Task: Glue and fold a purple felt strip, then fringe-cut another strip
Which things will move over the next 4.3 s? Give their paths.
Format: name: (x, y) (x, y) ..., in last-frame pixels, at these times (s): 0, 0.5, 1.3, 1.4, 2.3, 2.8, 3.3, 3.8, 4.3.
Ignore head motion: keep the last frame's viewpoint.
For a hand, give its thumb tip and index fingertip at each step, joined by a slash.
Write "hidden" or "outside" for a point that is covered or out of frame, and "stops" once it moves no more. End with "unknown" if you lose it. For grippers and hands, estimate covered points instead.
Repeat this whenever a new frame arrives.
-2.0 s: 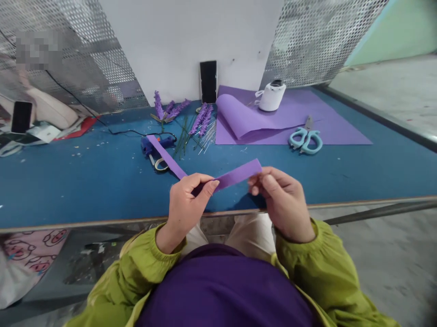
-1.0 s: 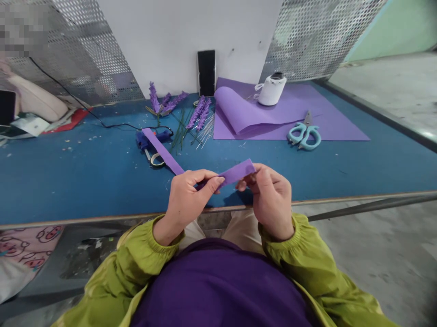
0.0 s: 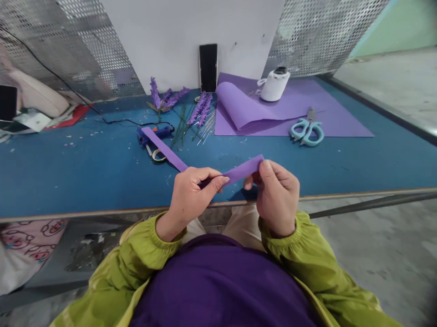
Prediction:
purple felt strip: (184, 168) (186, 169) (237, 171) (236, 170) (268, 170) (287, 153) (287, 152) (295, 151) (294, 151)
small tape roll: (158, 154) (158, 154) (158, 154) (158, 154) (158, 154) (158, 154) (218, 160) (191, 121) (186, 111)
left hand: (227, 177)/(226, 185) (231, 177)/(229, 184) (233, 178)/(224, 182) (234, 176)/(223, 181) (223, 171)/(221, 171) (199, 171)/(196, 168) (218, 177)/(215, 169) (190, 130)/(190, 132) (187, 113)/(183, 108)
right hand: (259, 161)/(252, 178) (235, 174)/(234, 183) (249, 165)/(249, 176) (245, 167)/(245, 172) (241, 166)/(241, 165) (274, 151)/(273, 154) (277, 150)/(275, 152) (292, 146)/(285, 154) (283, 149)/(278, 154)

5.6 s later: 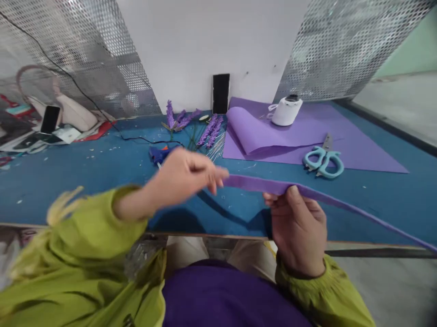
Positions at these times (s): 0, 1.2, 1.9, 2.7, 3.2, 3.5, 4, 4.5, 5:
purple felt strip: (302, 191) (273, 217) (281, 216) (284, 212) (271, 212) (263, 210) (244, 205) (225, 210) (191, 214)
left hand: (231, 170)/(224, 187) (213, 206)/(215, 216) (194, 199)/(200, 212) (187, 197)/(195, 199) (203, 200)/(207, 214) (217, 207)/(218, 215) (219, 209)/(218, 219) (214, 209)/(215, 218) (207, 207)/(209, 219)
right hand: (290, 187)/(284, 191) (258, 204)/(259, 211) (270, 201)/(274, 211) (274, 200)/(279, 208) (252, 199)/(253, 206) (243, 199)/(244, 208) (238, 205)/(243, 217) (242, 203)/(245, 216) (253, 199)/(256, 215)

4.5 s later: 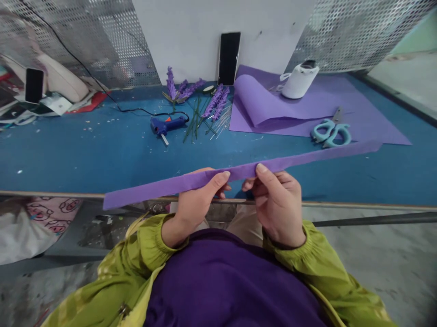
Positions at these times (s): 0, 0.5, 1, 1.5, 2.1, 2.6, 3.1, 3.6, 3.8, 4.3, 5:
purple felt strip: (239, 172) (205, 176) (199, 175) (192, 174) (183, 173) (195, 173) (242, 173) (245, 178) (245, 178) (246, 182) (244, 177)
left hand: (228, 171)/(227, 181) (221, 169)/(221, 182) (219, 170)/(219, 181) (223, 167)/(222, 176) (226, 163)/(225, 176) (244, 192)/(242, 205) (235, 172)/(236, 176) (245, 179)/(243, 184) (243, 179)/(242, 185) (247, 179)/(247, 184) (241, 177)/(240, 184)
right hand: (258, 163)/(258, 178) (269, 159)/(268, 176) (271, 157)/(268, 167) (269, 158)/(267, 173) (266, 163)/(259, 173) (266, 166)/(262, 163) (264, 167)/(261, 169) (258, 168)/(257, 173) (261, 166)/(255, 170) (250, 172)/(249, 172) (260, 165)/(264, 150)

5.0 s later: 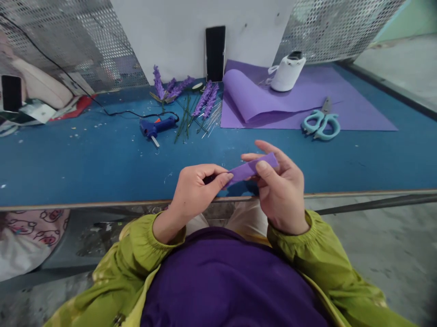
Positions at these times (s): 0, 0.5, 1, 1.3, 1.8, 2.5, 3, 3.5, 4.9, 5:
purple felt strip: (236, 174) (239, 176) (241, 175) (270, 168) (285, 168) (294, 166) (305, 161) (313, 163) (323, 159) (323, 159)
left hand: (233, 175)/(233, 181) (235, 176)/(232, 185) (234, 179)/(230, 187) (230, 180)/(226, 189) (232, 179)/(229, 186) (236, 182)/(228, 189) (227, 183)/(220, 189) (212, 172)/(209, 179) (181, 157)/(174, 160) (180, 152)/(175, 163)
right hand: (251, 162)/(255, 146) (244, 165)/(245, 165) (245, 163)/(247, 170) (242, 166)/(243, 170) (246, 163)/(248, 167) (245, 165)/(247, 168) (252, 163)/(255, 164) (266, 156)/(268, 157) (297, 154)/(300, 155) (297, 155)/(300, 155)

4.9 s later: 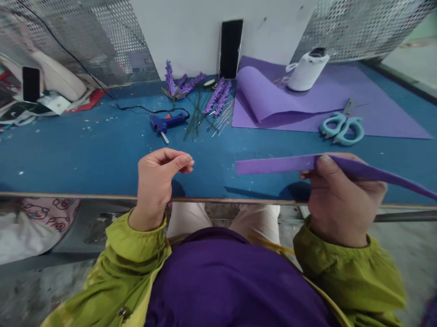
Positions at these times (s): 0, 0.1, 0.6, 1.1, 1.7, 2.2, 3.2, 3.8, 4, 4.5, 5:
purple felt strip: (348, 166) (348, 167) (369, 176) (338, 195) (267, 160) (231, 164) (175, 171) (172, 172) (170, 172) (177, 172) (181, 174)
left hand: (192, 155)/(185, 158) (192, 150)/(185, 161) (200, 154)/(197, 140) (247, 180)/(241, 183) (182, 166)/(175, 176) (172, 153)/(172, 147) (235, 170)/(233, 165) (249, 173)/(249, 177) (251, 175)/(249, 177) (242, 170)/(238, 174) (237, 170)/(234, 175)
right hand: (317, 160)/(320, 160) (317, 160)/(321, 160) (315, 159)/(317, 161) (260, 169)/(259, 171) (313, 148)/(305, 151) (291, 149)/(281, 152) (273, 159)/(268, 163) (255, 170)/(251, 170) (255, 172)/(253, 177) (267, 166)/(263, 168) (271, 162)/(273, 161)

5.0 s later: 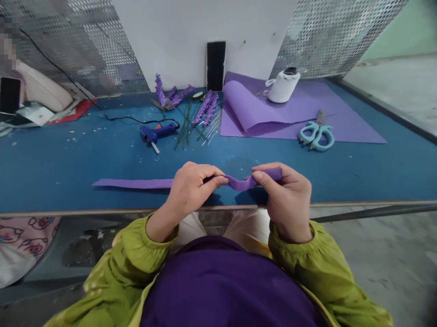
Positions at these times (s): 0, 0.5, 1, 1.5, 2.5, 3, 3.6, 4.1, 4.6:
purple felt strip: (172, 183) (248, 172) (250, 169) (239, 166) (183, 164) (180, 175) (171, 159) (164, 164) (164, 141)
light blue scissors: (317, 133) (317, 133) (317, 133) (317, 133) (317, 133) (317, 133) (316, 132) (335, 142) (286, 126)
left hand: (226, 177)/(224, 182) (179, 187)/(168, 193) (155, 176)/(152, 180) (147, 173)/(145, 173) (101, 158)/(84, 141) (233, 174)/(245, 180) (222, 152)/(226, 152) (216, 155)/(221, 154) (213, 135)/(214, 138)
right hand: (257, 169)/(258, 168) (320, 153)/(323, 155) (330, 158)/(335, 155) (324, 156)/(326, 154) (272, 159)/(268, 156) (256, 167)/(251, 162) (307, 131)/(322, 135) (330, 150)/(336, 135) (273, 148)/(269, 137)

